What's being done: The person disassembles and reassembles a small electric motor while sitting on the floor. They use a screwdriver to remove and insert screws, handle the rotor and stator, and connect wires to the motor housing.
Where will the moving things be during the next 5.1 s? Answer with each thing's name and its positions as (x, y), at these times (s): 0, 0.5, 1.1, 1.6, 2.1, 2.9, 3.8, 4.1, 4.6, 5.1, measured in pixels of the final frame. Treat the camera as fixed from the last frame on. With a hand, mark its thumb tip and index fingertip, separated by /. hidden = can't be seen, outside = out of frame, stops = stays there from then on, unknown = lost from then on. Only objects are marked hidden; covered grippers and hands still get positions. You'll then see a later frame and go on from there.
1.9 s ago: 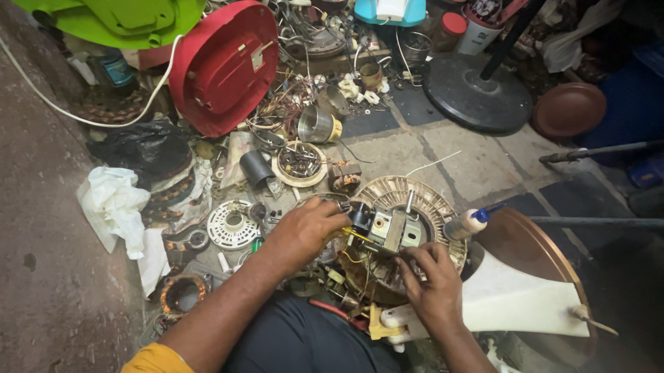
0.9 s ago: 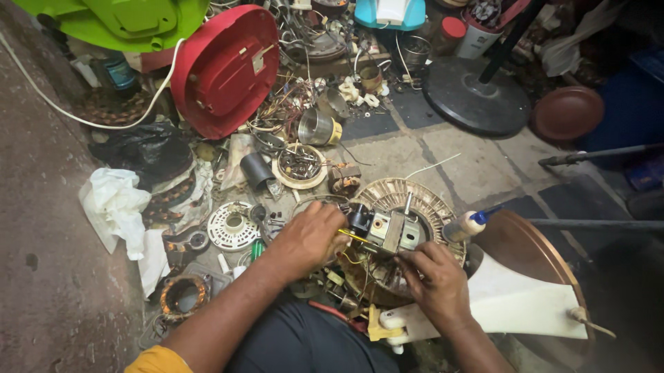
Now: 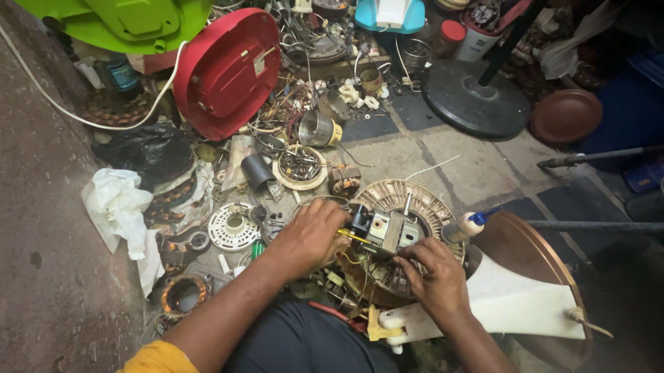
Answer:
small metal electric motor: (390, 233) (390, 233) (391, 232) (390, 233) (387, 233) (387, 256) (386, 255) (398, 258) (413, 257) (416, 250)
thin yellow screwdriver: (353, 236) (354, 240) (366, 243) hidden hidden hidden hidden hidden hidden hidden
left hand: (346, 242)/(342, 224) (342, 244)/(346, 231) (339, 247)/(348, 243) (415, 311)/(415, 284) (337, 216)/(342, 217) (351, 236)/(364, 226) (387, 285)/(378, 213) (409, 284)/(384, 222) (438, 284)/(415, 218) (369, 240)/(356, 202)
right hand: (398, 262)/(404, 256) (397, 262)/(403, 252) (397, 260)/(402, 254) (427, 286)/(404, 275) (376, 226)/(414, 228) (384, 292)/(413, 228) (411, 289)/(419, 233) (428, 277)/(427, 230) (446, 272)/(450, 258) (442, 273)/(448, 249)

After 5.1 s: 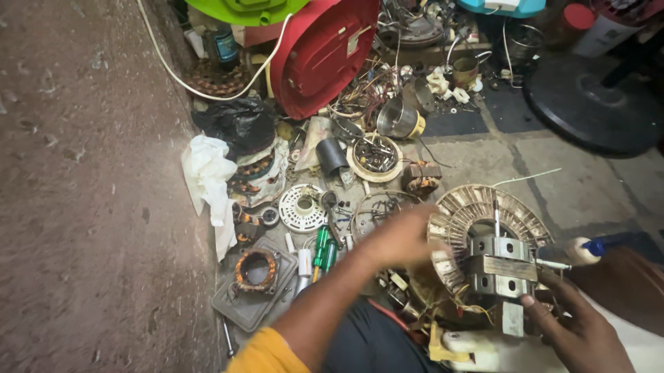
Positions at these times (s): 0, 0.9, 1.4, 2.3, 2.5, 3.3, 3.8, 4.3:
thin metal screw: hidden hidden hidden hidden hidden (474, 322) (500, 301) hidden
left hand: (451, 249)/(440, 204) (351, 211)/(352, 209) (347, 219)/(345, 219) (346, 219)/(344, 213) (351, 215)/(349, 208) (466, 308)/(472, 309) (455, 270)/(463, 250) (470, 282)/(476, 253)
right hand: (529, 302)/(539, 276) (573, 342)/(589, 334) (566, 347)/(578, 335) (560, 350)/(570, 336) (562, 350)/(571, 339) (478, 334)/(484, 318) (502, 323)/(510, 313) (489, 304)/(494, 293)

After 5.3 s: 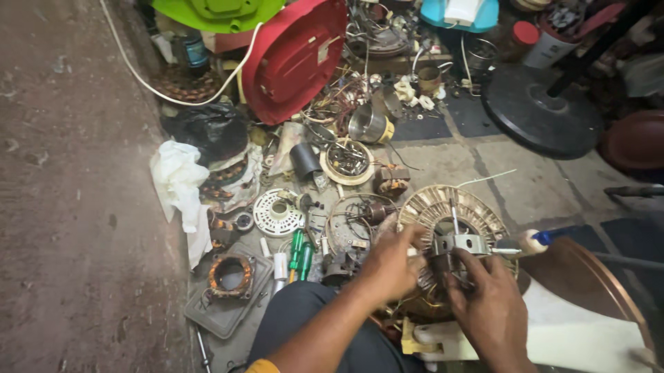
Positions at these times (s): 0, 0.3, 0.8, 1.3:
left hand: (418, 263)/(417, 233) (342, 226)/(345, 225) (353, 230)/(353, 230) (422, 229)/(422, 223)

